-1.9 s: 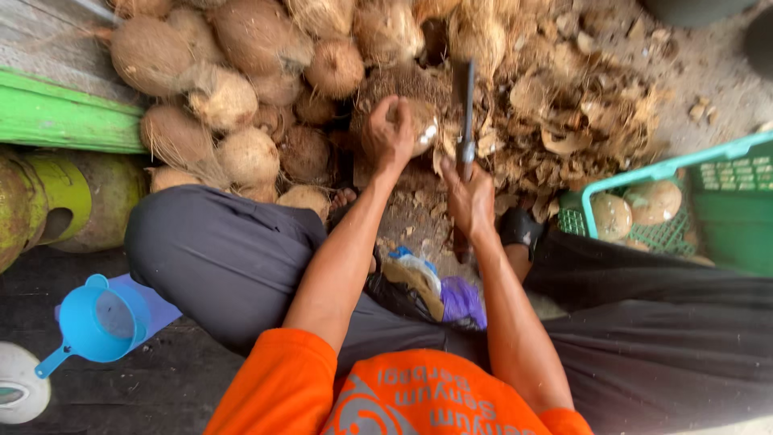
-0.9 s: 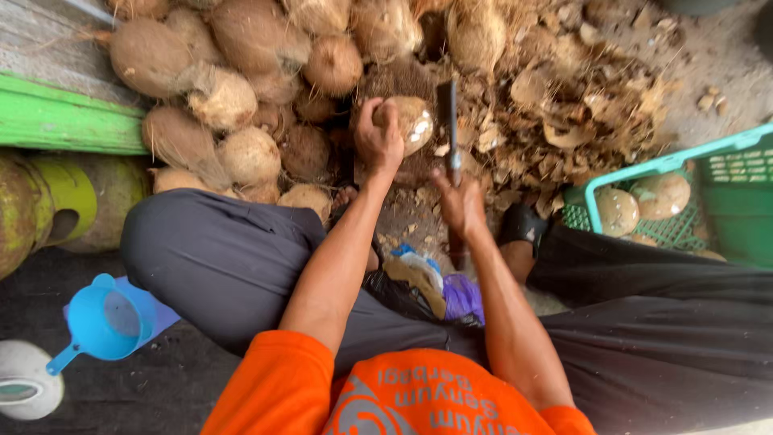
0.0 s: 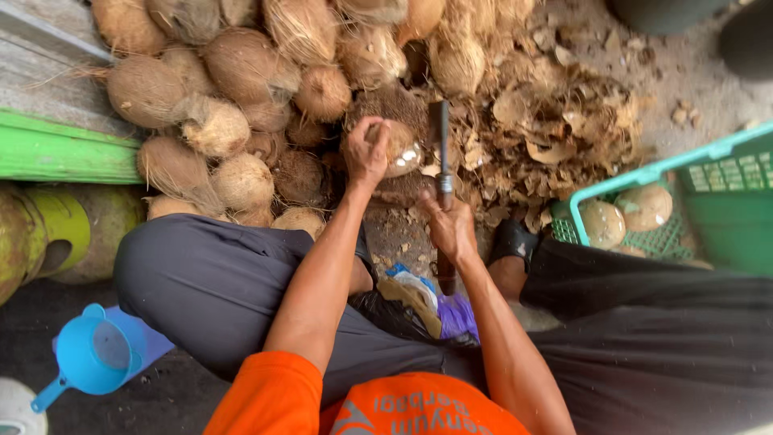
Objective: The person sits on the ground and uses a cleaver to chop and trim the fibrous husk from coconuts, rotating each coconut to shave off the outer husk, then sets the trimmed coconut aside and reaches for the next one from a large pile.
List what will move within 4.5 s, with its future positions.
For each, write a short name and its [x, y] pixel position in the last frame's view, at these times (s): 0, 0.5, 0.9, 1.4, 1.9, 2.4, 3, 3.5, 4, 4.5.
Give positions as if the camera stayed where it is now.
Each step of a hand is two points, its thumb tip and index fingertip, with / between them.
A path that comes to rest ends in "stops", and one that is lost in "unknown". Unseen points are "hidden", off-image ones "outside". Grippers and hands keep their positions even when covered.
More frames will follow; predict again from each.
partly shelled coconut: [396, 147] [375, 147] [391, 145] [400, 145] [396, 150] [400, 148] [403, 144] stops
cleaver with wooden handle: [443, 168] [423, 175] [437, 164] [450, 155] [441, 161] [528, 138] [501, 128] [487, 146] [458, 150] [480, 141]
left hand: [387, 116]/[385, 118] [357, 114]/[361, 129] [400, 128]/[381, 118] [394, 124]/[388, 122] [390, 125]/[374, 128] [409, 122]/[392, 115] [389, 107]/[394, 130] stops
right hand: [427, 186]/[427, 203] [407, 206]/[422, 230] [420, 192]/[433, 211] [430, 183]/[440, 205] [424, 194]/[434, 208] [500, 160]/[504, 178] [460, 176]/[463, 192] [454, 179]/[455, 198] [439, 184]/[448, 206] [440, 181]/[443, 202]

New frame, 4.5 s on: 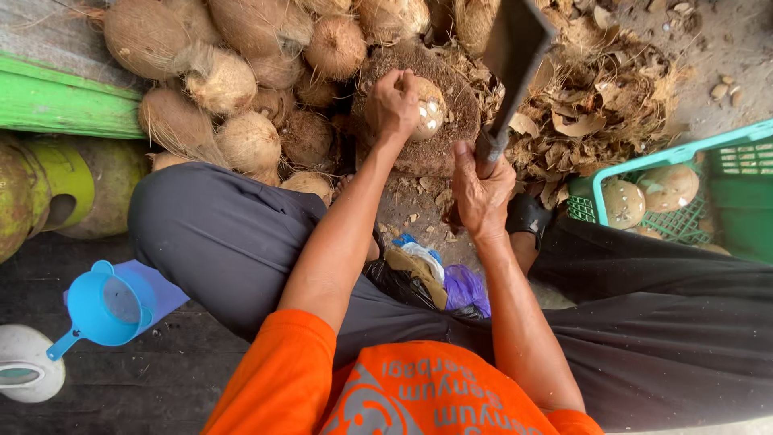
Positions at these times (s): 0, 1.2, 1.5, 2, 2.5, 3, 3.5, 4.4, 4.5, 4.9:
partly shelled coconut: [420, 108] [425, 114] [425, 114] [417, 112] [418, 110] [417, 110] [420, 113] [418, 113] [419, 114] [407, 116]
cleaver with wooden handle: [502, 111] [483, 113] [464, 139] [458, 140] [492, 117] [482, 116] [455, 143] [486, 119] [464, 136] [461, 135]
left hand: [410, 65]/[409, 89] [416, 71]/[411, 96] [417, 74]/[420, 88] [403, 70]/[400, 97] [405, 68]/[404, 91] [403, 75]/[404, 99] [411, 78]/[408, 97] [408, 83]/[405, 97] [409, 86]/[403, 99] [408, 77]/[395, 79]
right hand: [456, 151]/[457, 174] [451, 155]/[458, 178] [445, 158]/[451, 173] [442, 165]/[451, 189] [454, 148]/[458, 175] [445, 151]/[446, 171] [435, 162]/[437, 183] [450, 154]/[453, 179] [439, 160]/[444, 185] [444, 161]/[457, 162]

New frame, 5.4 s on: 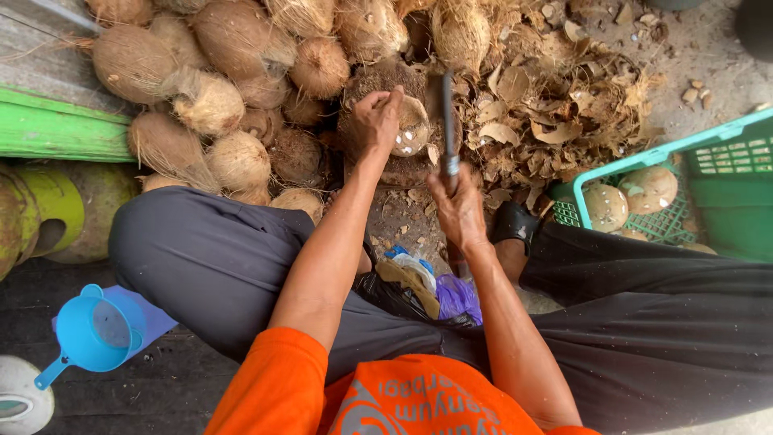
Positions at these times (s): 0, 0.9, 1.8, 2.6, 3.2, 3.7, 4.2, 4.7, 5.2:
partly shelled coconut: [405, 126] [398, 126] [399, 129] [402, 135] [402, 131] [392, 132] [395, 137] [395, 139] [384, 135]
cleaver with wooden handle: [449, 145] [436, 140] [451, 133] [435, 152] [461, 125] [454, 142] [453, 143] [444, 144] [430, 161]
left hand: [397, 86]/[397, 103] [387, 87]/[390, 108] [386, 91]/[387, 104] [386, 100]/[391, 118] [389, 102]/[391, 120] [397, 108]/[383, 110] [392, 110]/[380, 107] [387, 115]/[382, 113] [405, 130]/[349, 114]
right hand: [429, 172]/[438, 181] [420, 165]/[431, 186] [431, 163]/[441, 180] [424, 174]/[434, 193] [435, 169]/[440, 187] [435, 169]/[445, 190] [428, 172]/[434, 193] [425, 174]/[437, 197] [414, 182]/[427, 201]

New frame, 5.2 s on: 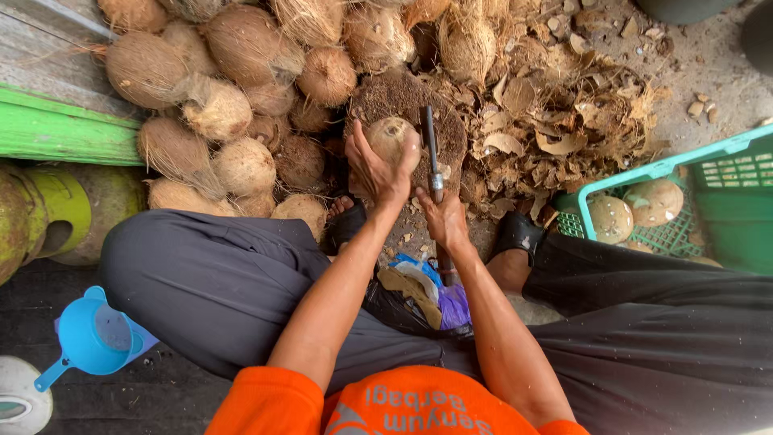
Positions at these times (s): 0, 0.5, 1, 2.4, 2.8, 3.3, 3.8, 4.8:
partly shelled coconut: [390, 143] [390, 141] [399, 135] [409, 137] [405, 138] [388, 138] [384, 138] [391, 142]
cleaver with wooden handle: [435, 169] [497, 134] [469, 135] [443, 143] [437, 155] [445, 165] [445, 156] [477, 128]
left hand: [411, 138]/[356, 121] [413, 146]/[385, 102] [388, 98]/[390, 117] [394, 104]/[396, 124] [394, 93]/[363, 104] [377, 103]/[350, 109] [399, 122]/[363, 121] [382, 94]/[374, 107]
right hand: [418, 190]/[431, 208] [476, 157]/[487, 171] [449, 169]/[450, 180] [428, 176]/[435, 189] [425, 181]/[432, 199] [436, 187]/[449, 198] [435, 187]/[438, 196] [443, 167]/[444, 186]

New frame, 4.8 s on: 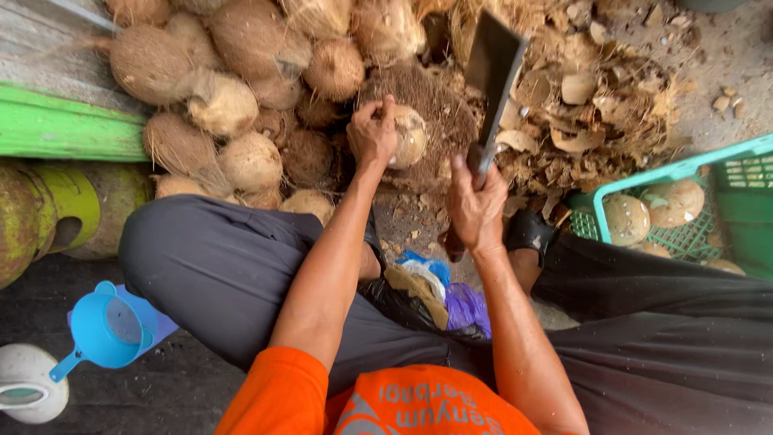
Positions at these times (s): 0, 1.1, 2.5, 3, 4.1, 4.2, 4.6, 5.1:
partly shelled coconut: [400, 135] [403, 132] [415, 139] [409, 132] [368, 111] [363, 103] [402, 130] [407, 128]
cleaver with wooden handle: [489, 123] [458, 127] [449, 157] [457, 148] [433, 152] [434, 161] [542, 119] [469, 124]
left hand: [392, 86]/[383, 99] [393, 89]/[391, 107] [406, 105]/[401, 109] [402, 97]/[385, 88] [369, 99]/[336, 102] [360, 87]/[331, 88] [425, 128]/[403, 100] [395, 83]/[398, 112]
right hand: [453, 164]/[454, 183] [433, 171]/[441, 193] [434, 181]/[448, 204] [439, 174]/[450, 191] [422, 184]/[431, 198] [429, 190]/[438, 199] [507, 147]/[510, 156] [450, 166]/[453, 176]

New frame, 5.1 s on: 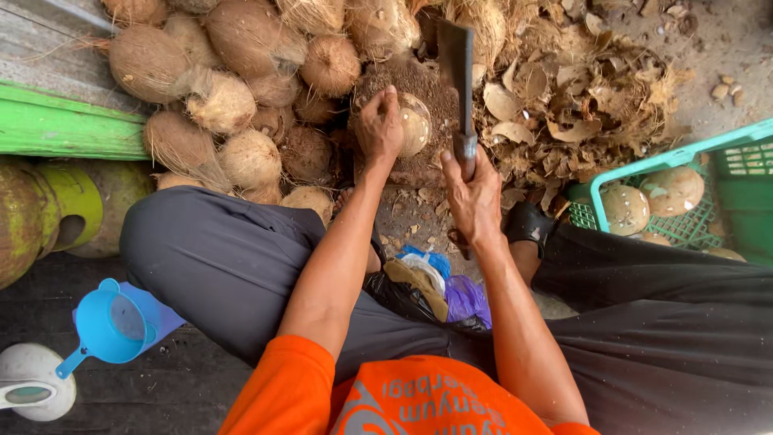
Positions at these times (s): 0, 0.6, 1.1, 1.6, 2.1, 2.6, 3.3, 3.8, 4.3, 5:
cleaver with wooden handle: [465, 118] [440, 140] [463, 124] [441, 137] [454, 133] [456, 137] [469, 122] [436, 148] [464, 122] [430, 149]
left hand: [392, 80]/[396, 109] [398, 90]/[406, 102] [399, 91]/[404, 100] [410, 89]/[412, 103] [414, 89]/[413, 104] [413, 95]/[407, 102] [408, 96]/[405, 104] [385, 103]/[384, 110] [384, 90]/[388, 109] [383, 99]/[386, 110]
right hand: [447, 161]/[451, 171] [423, 168]/[433, 184] [439, 161]/[448, 176] [437, 166]/[441, 183] [439, 159]/[453, 183] [434, 164]/[448, 186] [442, 155]/[451, 178] [424, 175]/[439, 197] [435, 156]/[446, 184] [420, 174]/[437, 194]

